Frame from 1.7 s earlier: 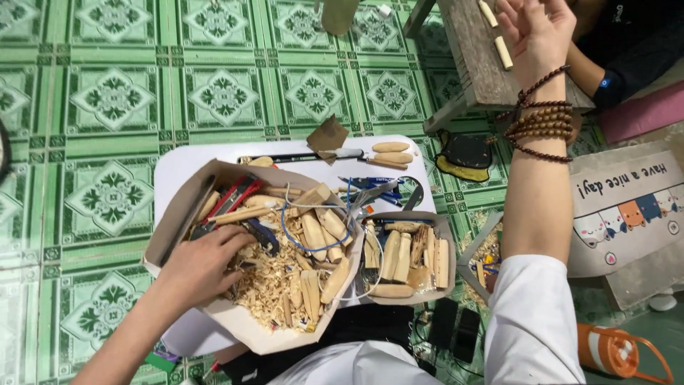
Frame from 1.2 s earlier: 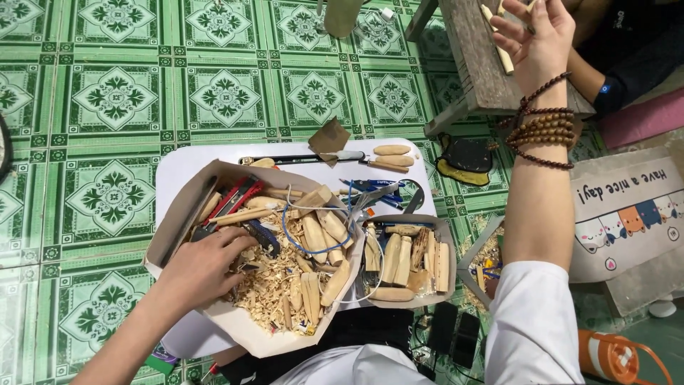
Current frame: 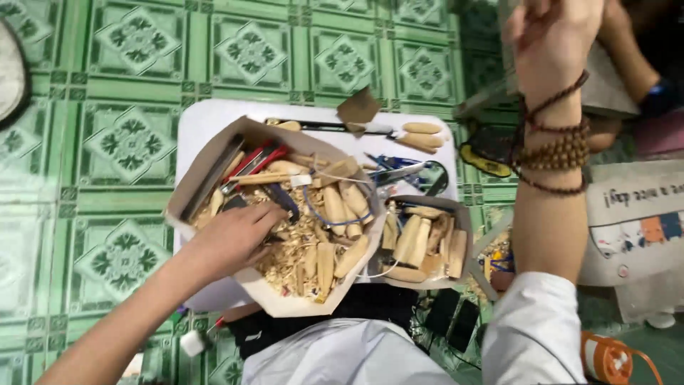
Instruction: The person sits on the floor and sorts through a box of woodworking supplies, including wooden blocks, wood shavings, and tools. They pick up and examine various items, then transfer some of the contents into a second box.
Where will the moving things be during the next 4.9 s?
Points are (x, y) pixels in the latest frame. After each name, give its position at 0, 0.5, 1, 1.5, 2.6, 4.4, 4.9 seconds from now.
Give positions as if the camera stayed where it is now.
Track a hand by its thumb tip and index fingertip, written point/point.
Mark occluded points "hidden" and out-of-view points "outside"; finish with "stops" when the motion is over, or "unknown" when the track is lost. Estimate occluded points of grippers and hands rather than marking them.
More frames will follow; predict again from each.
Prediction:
slim tapered wooden piece: hidden outside (447, 70) (329, 218) hidden hidden hidden
blue wire: (323, 219) (323, 219) (323, 219) (346, 190) (293, 186) (294, 202) (294, 202)
white wire: (340, 179) (340, 179) (340, 179) (310, 204) (306, 172) (328, 173) (328, 173)
left hand: (277, 247)/(284, 217) (285, 248)/(297, 217) (293, 261)/(313, 204) (288, 219)/(297, 210) (252, 183)/(254, 170) unknown
right hand: outside outside (419, 107)/(412, 103) (347, 233)/(367, 224) (324, 254)/(251, 268) (358, 220)/(358, 227) (359, 231)/(356, 230)

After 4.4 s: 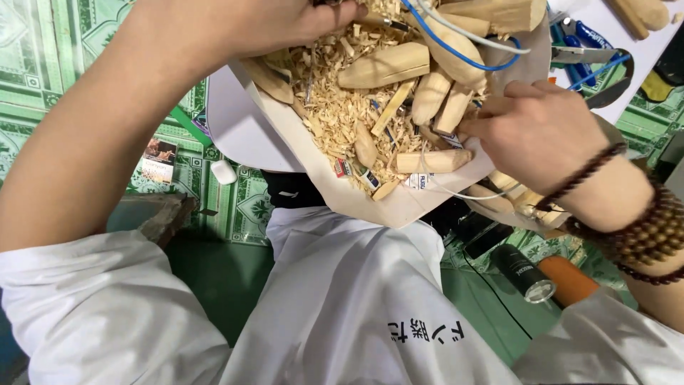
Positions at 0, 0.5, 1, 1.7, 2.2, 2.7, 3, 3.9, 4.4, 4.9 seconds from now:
slim tapered wooden piece: hidden hidden (471, 151) hidden hidden hidden hidden (521, 23) (433, 112) (436, 181)
blue wire: (454, 51) (454, 51) (454, 51) (454, 51) (454, 51) (454, 51) (454, 51) (454, 51) (456, 79) (457, 107)
white printed bandage strip: (449, 139) (447, 143) (433, 150) (447, 134) stops
thick carved wooden lure body: (454, 48) (454, 48) (454, 48) (454, 48) (454, 48) (454, 48) (454, 48) (454, 48) (405, 78) (402, 78)
right hand: (485, 125)/(479, 133) (472, 136)/(466, 132) (474, 170)/(455, 144) unknown

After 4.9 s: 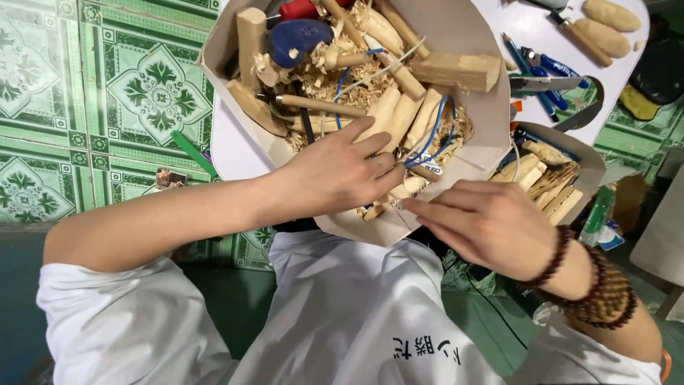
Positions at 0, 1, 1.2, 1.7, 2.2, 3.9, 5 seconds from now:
large white cardboard box: (358, 107) (358, 107) (358, 107) (358, 107) (358, 107) (379, 96) (375, 95)
slim tapered wooden piece: (410, 205) hidden hidden hidden hidden hidden (365, 105)
blue wire: (430, 139) (411, 155) (395, 146) (423, 66) stops
thick carved wooden lure body: (379, 115) hidden hidden (352, 49) stops
left hand: (384, 170)/(391, 168) (364, 97)/(370, 60) (360, 106)/(372, 73) (373, 169)/(380, 143) (369, 136)/(380, 109) (369, 178)/(370, 191) (366, 193)/(369, 196)
right hand: (424, 221)/(408, 206) (394, 182)/(383, 161) (396, 165)/(398, 169) (401, 139)/(410, 112) outside (474, 121)/(466, 131) (364, 116)/(357, 105)

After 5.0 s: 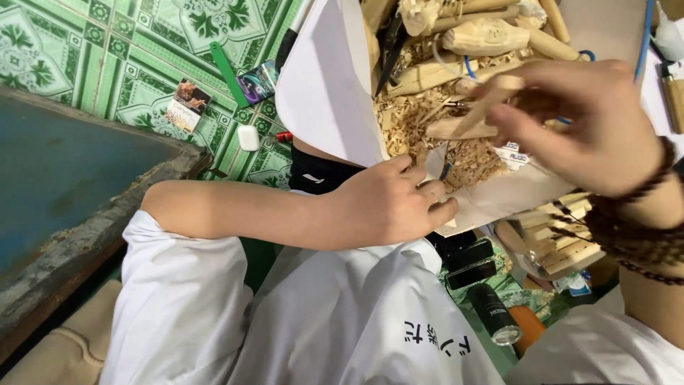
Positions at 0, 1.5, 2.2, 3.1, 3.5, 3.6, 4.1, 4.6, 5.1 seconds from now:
large white cardboard box: (497, 96) (459, 93) (479, 102) (471, 117) (515, 86) stops
slim tapered wooden piece: (486, 105) hidden (546, 134) (499, 166) (496, 164) (495, 164) (460, 196) (496, 140) (550, 108)
blue wire: (582, 58) (582, 58) (582, 58) (582, 58) (506, 80) (508, 79) (515, 78) (509, 67) (508, 85)
white printed bandage strip: (513, 155) (513, 155) (513, 155) (513, 155) (513, 155) (513, 155) (513, 155) (514, 139) (476, 186)
left hand: (436, 195)/(438, 199) (447, 98)/(485, 74) (425, 156)/(429, 163) (434, 163)/(417, 174) (441, 99)/(456, 108) (453, 87)/(470, 98) (505, 102)/(547, 87) (452, 101)/(445, 104) (429, 114)/(433, 135)
right hand: (483, 117)/(475, 101) (505, 159)/(520, 165) (556, 140)/(568, 135) (505, 152)/(527, 160) (531, 135)/(545, 144) (509, 149)/(514, 164) (461, 209)/(465, 196) (522, 134)/(521, 164) (570, 109)/(568, 145)

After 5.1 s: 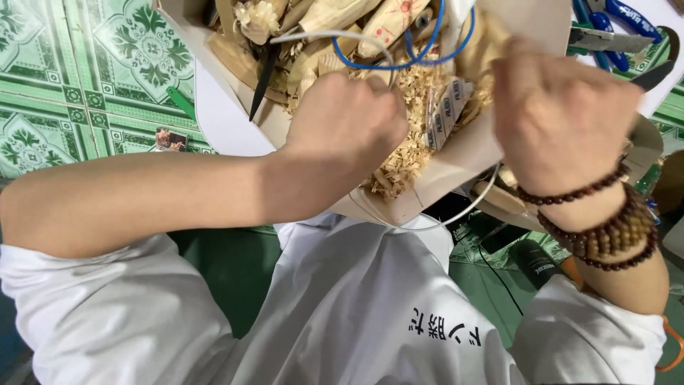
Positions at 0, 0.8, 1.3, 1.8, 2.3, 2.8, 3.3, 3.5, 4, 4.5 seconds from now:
large white cardboard box: (379, 80) (379, 80) (379, 80) (379, 80) (379, 80) (379, 80) (379, 80) (379, 80) (379, 80) (372, 68)
slim tapered wooden piece: (486, 59) (453, 172) (473, 145) (470, 149) (511, 78) (422, 88) (406, 82) (378, 78) (433, 38) (447, 37)
blue wire: (395, 65) (442, 47) (454, 29) (432, 57) (404, 75) (399, 71) (395, 70) (379, 59) (364, 84) (390, 100)
white wire: (331, 34) (331, 34) (331, 34) (294, 23) (298, 28) (297, 26) (296, 32) (289, 33) (290, 48) (290, 48)
red and white pen: hidden hidden hidden hidden hidden (382, 45) (383, 39) (371, 32) (375, 47) (430, 115)
left hand: (352, 109)/(365, 129) (412, 122)/(398, 137) (451, 93)/(441, 109) (345, 97)/(350, 125) (357, 103)/(364, 110) (335, 94)/(346, 96) (342, 104)/(354, 84) (343, 161)/(341, 76) (333, 120)/(375, 83) (373, 150)/(407, 130)
right hand: (509, 53)/(520, 95) (469, 191)/(476, 174) (494, 157)/(498, 145) (491, 167)/(495, 151) (519, 98)/(523, 99) (440, 108)/(447, 103) (435, 102)/(417, 83) (415, 88)/(398, 79) (459, 52)/(456, 36) (449, 64)/(453, 62)

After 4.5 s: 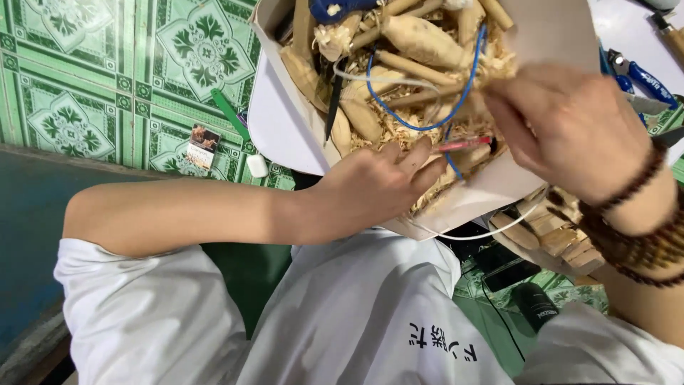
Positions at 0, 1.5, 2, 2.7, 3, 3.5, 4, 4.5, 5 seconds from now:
large white cardboard box: (427, 96) (417, 89) (406, 89) (386, 76) (385, 83) (391, 87) (399, 83) (387, 81) (404, 75)
blue wire: (427, 126) (454, 37) (532, 114) outside (525, 49) (480, 23) (450, 172) (458, 187) (458, 187)
white wire: (379, 79) (428, 52) (527, 80) (339, 113) (387, 144) (386, 147) (478, 176) (411, 168) (411, 168)
red utility knife: hidden outside hidden hidden hidden hidden hidden outside (419, 1)
dark blue plastic tool: (340, 7) (340, 7) (340, 7) (340, 7) (340, 7) (340, 7) (340, 7) (362, 80) (416, 101)
red and white pen: (462, 144) (456, 196) hidden hidden hidden hidden hidden hidden hidden
left hand: (405, 169)/(439, 155) (429, 216)/(457, 224) (405, 139)/(413, 111) (401, 146)/(406, 133) (419, 167)/(421, 162) (422, 174)/(429, 173) (423, 185)/(437, 179) (422, 188)/(425, 190) (430, 208)/(430, 193)
right hand: (486, 102)/(489, 102) (442, 78)/(477, 79) (543, 136)/(553, 141) (390, 80)/(397, 32) (433, 89)/(437, 83) (387, 61)/(409, 65) (477, 123)/(483, 77) (390, 96)/outside (427, 80)/(412, 62)

